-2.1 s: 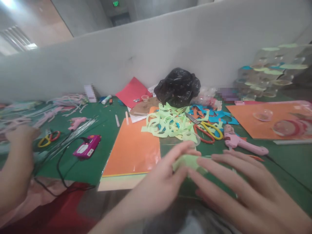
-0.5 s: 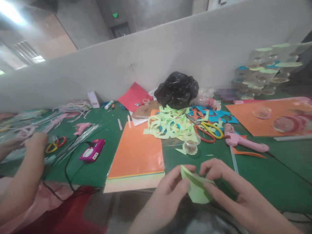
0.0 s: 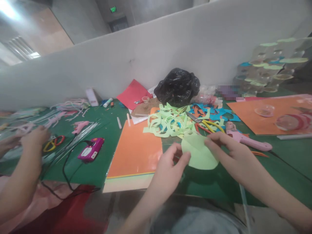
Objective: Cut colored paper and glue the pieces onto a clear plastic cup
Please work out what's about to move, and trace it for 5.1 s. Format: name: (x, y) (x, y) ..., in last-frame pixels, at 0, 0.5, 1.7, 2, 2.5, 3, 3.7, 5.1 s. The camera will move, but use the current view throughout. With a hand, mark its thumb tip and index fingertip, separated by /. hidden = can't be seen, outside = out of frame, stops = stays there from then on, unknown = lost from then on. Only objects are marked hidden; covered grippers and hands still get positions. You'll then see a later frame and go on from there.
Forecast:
light green paper piece: (199, 152) (192, 131) (193, 138) (192, 138) (185, 137) (185, 138) (185, 138) (199, 139)
left hand: (189, 153)/(186, 159) (181, 122)/(178, 130) (182, 132)/(177, 140) (182, 131)/(178, 140) (177, 129)/(176, 139) (177, 133)/(176, 140) (177, 134)/(177, 141) (195, 148)/(201, 139)
right hand: (206, 143)/(206, 149) (201, 129)/(215, 141) (203, 133)/(211, 143) (197, 143)/(196, 125) (186, 154)/(183, 134) (189, 151)/(184, 134) (187, 154)/(184, 136) (203, 128)/(207, 127)

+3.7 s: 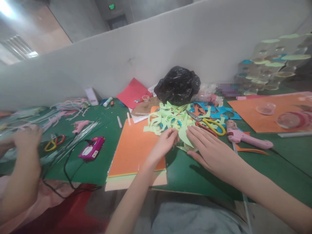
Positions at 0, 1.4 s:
light green paper piece: (186, 136) (200, 136)
left hand: (178, 132)/(177, 139) (196, 146)/(201, 137)
right hand: (188, 152)/(185, 134) (204, 126)/(208, 125)

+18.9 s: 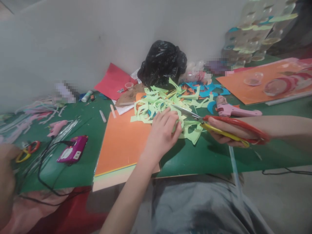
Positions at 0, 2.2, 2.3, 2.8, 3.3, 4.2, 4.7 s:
light green paper piece: (177, 120) (173, 112) (173, 111) (173, 110) (167, 110) (148, 110) (143, 112)
small clear plastic cup: hidden (172, 122) (172, 121) (173, 121) (168, 119) (149, 118) (145, 120)
red and yellow scissors: (214, 124) hidden (193, 117) stops
light green paper offcut: (193, 133) (193, 133) (193, 133) (193, 133) (183, 132) (179, 131) (176, 128)
left hand: (178, 123)/(180, 122) (178, 124)/(164, 110) (178, 123)/(166, 112) (172, 124)/(169, 110) (170, 121)/(166, 111) (155, 115)/(147, 107) (151, 118)/(145, 111)

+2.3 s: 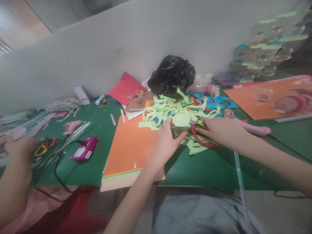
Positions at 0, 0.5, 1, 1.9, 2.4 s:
light green paper piece: (181, 120) (181, 119) (175, 119) (157, 117) (153, 119)
small clear plastic cup: (179, 130) (180, 130) (175, 128) (157, 126) (153, 127)
light green paper offcut: (197, 146) (197, 146) (190, 142) (188, 142) (185, 138)
left hand: (185, 132)/(173, 120) (179, 133)/(177, 119) (177, 130)/(173, 119) (163, 123)/(157, 115) (159, 125)/(154, 118)
right hand: (198, 128)/(209, 129) (185, 140)/(195, 140) (192, 131)/(195, 137) (179, 129)/(183, 125) (174, 130)/(176, 128)

